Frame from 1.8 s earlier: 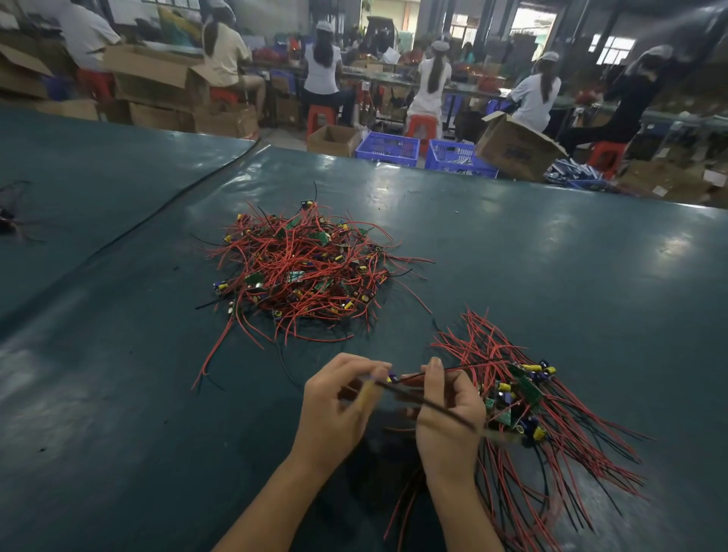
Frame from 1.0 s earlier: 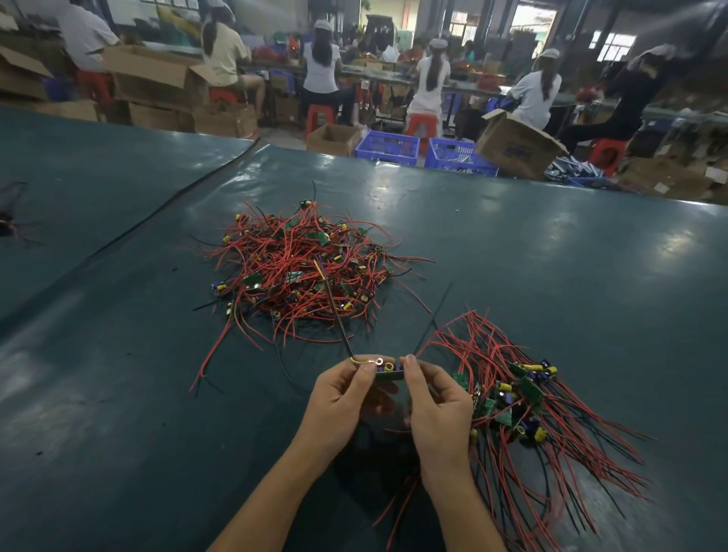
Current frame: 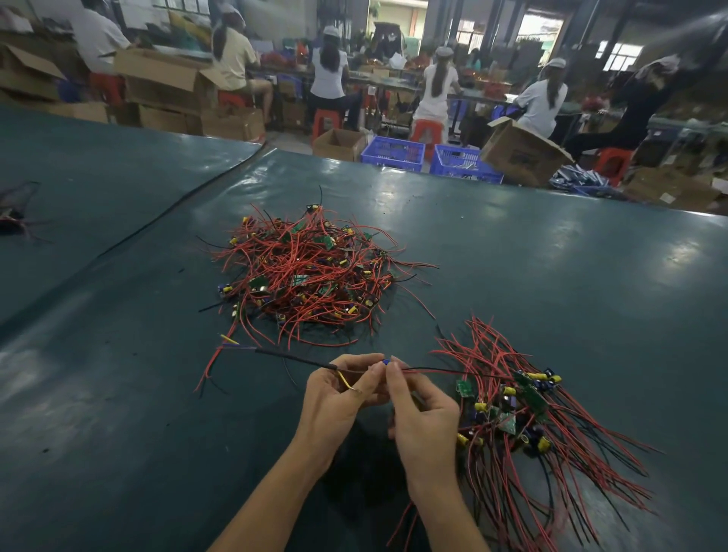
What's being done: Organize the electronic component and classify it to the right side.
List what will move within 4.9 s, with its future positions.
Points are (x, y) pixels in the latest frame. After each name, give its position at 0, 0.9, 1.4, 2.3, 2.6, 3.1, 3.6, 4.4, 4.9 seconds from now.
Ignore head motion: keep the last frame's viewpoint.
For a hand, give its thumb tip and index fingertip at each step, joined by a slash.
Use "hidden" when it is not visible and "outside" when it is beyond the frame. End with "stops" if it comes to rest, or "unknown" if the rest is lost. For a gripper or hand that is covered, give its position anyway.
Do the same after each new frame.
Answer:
circuit board with black-sleeved cable: (383, 364) (353, 343) (385, 402) (377, 370) (368, 373) (355, 375) (351, 375) (336, 362) (360, 375)
left hand: (382, 368)/(384, 361) (352, 351)/(357, 349) (395, 381)/(405, 405) (395, 367)/(406, 384) (394, 368)/(399, 380) (384, 365)/(387, 377) (377, 365)/(380, 383) (359, 349)/(367, 366) (389, 364)/(394, 378)
right hand: (392, 364)/(379, 370) (446, 353)/(423, 353) (403, 361)/(367, 380) (405, 363)/(397, 372) (400, 366)/(388, 379) (390, 371)/(373, 376) (403, 364)/(382, 373) (545, 375)/(474, 335) (396, 363)/(384, 370)

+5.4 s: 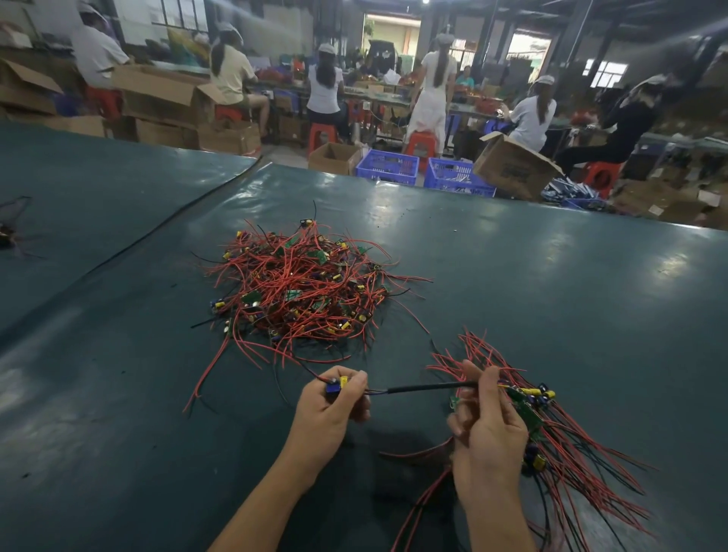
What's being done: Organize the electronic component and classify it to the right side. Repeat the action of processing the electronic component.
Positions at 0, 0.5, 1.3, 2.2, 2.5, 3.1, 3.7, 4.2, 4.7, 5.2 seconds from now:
circuit board with black-sleeved cable: (336, 387) (348, 396) hidden hidden hidden hidden hidden hidden hidden hidden
circuit board with red wires: hidden hidden hidden (351, 331) (356, 351) (345, 341) (363, 323) (393, 370) (376, 375) (380, 380)
left hand: (363, 375)/(365, 393) (342, 360)/(376, 390) (352, 363)/(370, 375) (314, 344)/(316, 339) (335, 345)/(339, 349) (359, 347)/(347, 321) (407, 374)/(397, 393) (381, 359)/(379, 367) (385, 359)/(393, 388) (395, 363)/(401, 391)
right hand: (488, 370)/(457, 365) (365, 391)/(344, 389) (485, 377)/(463, 363) (407, 368)/(396, 362) (407, 369)/(396, 365) (392, 380)/(387, 376) (407, 370)/(397, 377) (416, 367)/(400, 366) (454, 363)/(437, 359) (430, 362)/(416, 361)

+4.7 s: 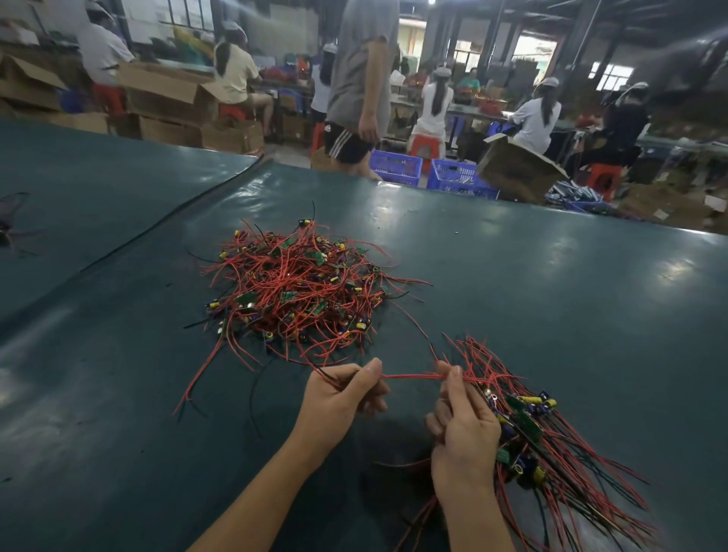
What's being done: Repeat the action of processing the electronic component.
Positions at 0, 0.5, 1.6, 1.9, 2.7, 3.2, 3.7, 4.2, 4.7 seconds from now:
circuit board with red wires: (371, 380) (375, 386) (389, 404) (391, 404) (375, 387) (374, 387) (374, 394) (445, 385) (445, 392)
left hand: (379, 365)/(388, 394) (390, 369)/(397, 397) (397, 374)/(406, 413) (398, 379)/(412, 415) (380, 367)/(380, 408) (385, 362)/(383, 408) (377, 363)/(377, 414) (379, 363)/(378, 394) (329, 361)/(325, 344)
right hand: (452, 369)/(434, 365) (426, 368)/(412, 366) (393, 379)/(370, 390) (396, 384)/(372, 381) (458, 368)/(440, 362) (404, 372)/(385, 375) (385, 378)/(371, 408) (471, 374)/(448, 407) (507, 380)/(450, 358)

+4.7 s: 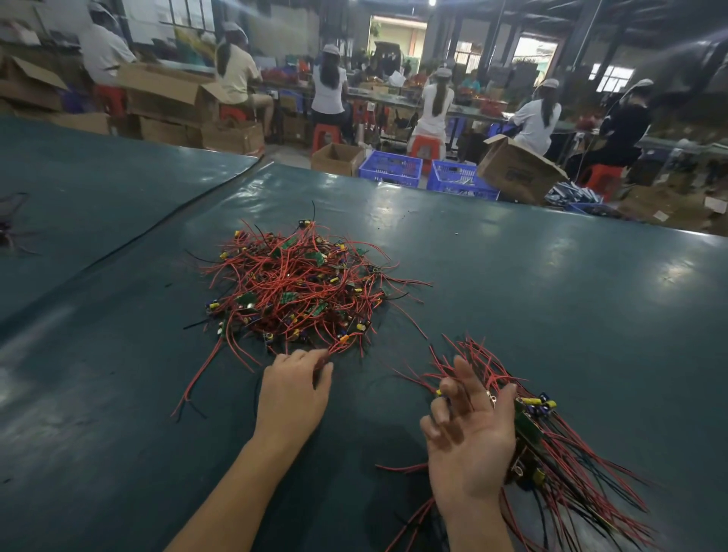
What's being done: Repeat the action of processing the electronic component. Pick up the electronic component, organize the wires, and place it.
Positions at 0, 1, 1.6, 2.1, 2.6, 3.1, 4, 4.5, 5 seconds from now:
circuit board with red wires: (344, 340) (378, 379) (384, 378) (385, 386) (402, 402) (392, 397) (376, 390) (396, 408) (409, 391)
left hand: (329, 362)/(325, 345) (385, 398)/(386, 405) (380, 366)/(394, 366) (380, 367)/(402, 380) (412, 389)/(407, 410) (402, 382)/(400, 399) (386, 369)/(386, 405) (398, 379)/(406, 412) (421, 414)/(411, 415)
right hand: (508, 381)/(451, 359) (374, 393)/(374, 374) (423, 373)/(401, 369) (405, 377)/(386, 373) (455, 375)/(443, 369) (413, 376)/(400, 370) (404, 379)/(378, 381) (399, 380)/(381, 383) (419, 377)/(410, 385)

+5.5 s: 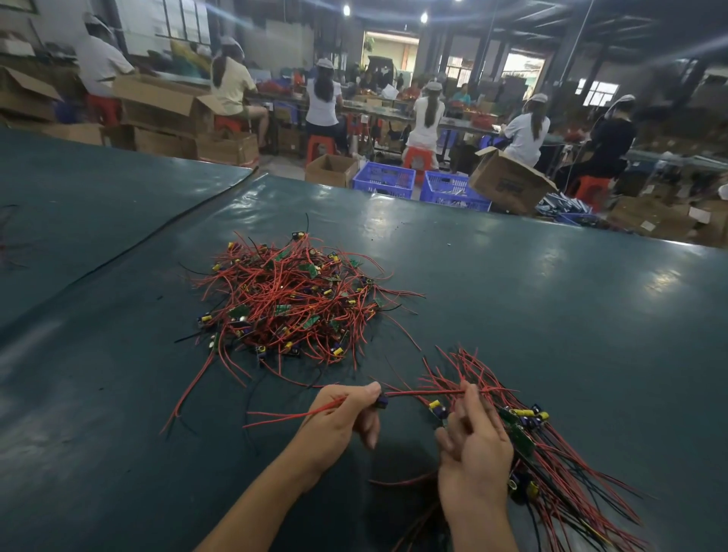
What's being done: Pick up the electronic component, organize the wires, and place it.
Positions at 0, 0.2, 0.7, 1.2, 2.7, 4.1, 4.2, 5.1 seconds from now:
circuit board with red wires: (379, 399) (370, 393) (384, 409) (400, 398) hidden hidden hidden hidden
circuit board with red wires: hidden hidden hidden hidden (332, 387) (335, 351) (344, 356) (389, 396)
left hand: (378, 384)/(369, 434) (373, 376)/(362, 427) (387, 397)/(365, 441) (377, 376)/(376, 416) (369, 401)/(361, 425) (334, 366)/(341, 349) (343, 373)/(352, 355) (378, 390)/(395, 383)
right hand: (460, 384)/(457, 389) (437, 379)/(424, 384) (457, 381)/(429, 375) (412, 384)/(383, 433) (376, 398)/(365, 385) (389, 390)/(378, 394) (387, 394)/(372, 406) (401, 393)/(374, 383)

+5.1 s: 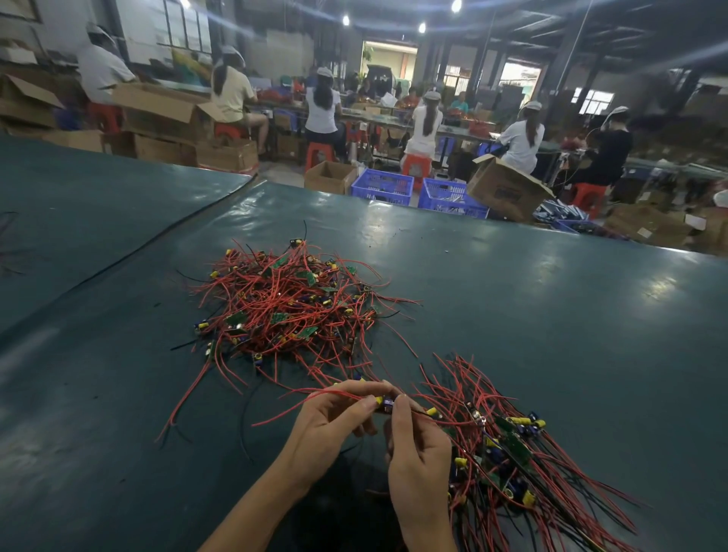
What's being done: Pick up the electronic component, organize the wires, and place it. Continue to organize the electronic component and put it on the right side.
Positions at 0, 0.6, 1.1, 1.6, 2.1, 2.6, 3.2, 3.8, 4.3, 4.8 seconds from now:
circuit board with red wires: (384, 404) (377, 416) (385, 420) (370, 428) (381, 421) (377, 424) (383, 419) (447, 421) (434, 421) (411, 424)
left hand: (373, 398)/(391, 391) (378, 393)/(380, 427) (395, 406)/(398, 427) (384, 413)/(368, 436) (392, 412)/(382, 430) (391, 418)/(373, 436) (372, 388)/(350, 436) (329, 355)/(316, 418) (380, 398)/(389, 441) (365, 380)/(377, 406)
right hand: (396, 401)/(369, 390) (386, 401)/(356, 410) (398, 398)/(367, 398) (413, 391)/(382, 401) (388, 401)/(361, 404) (429, 393)/(398, 385) (351, 425)/(371, 401) (435, 397)/(435, 443) (425, 395)/(401, 426) (398, 396)/(383, 437)

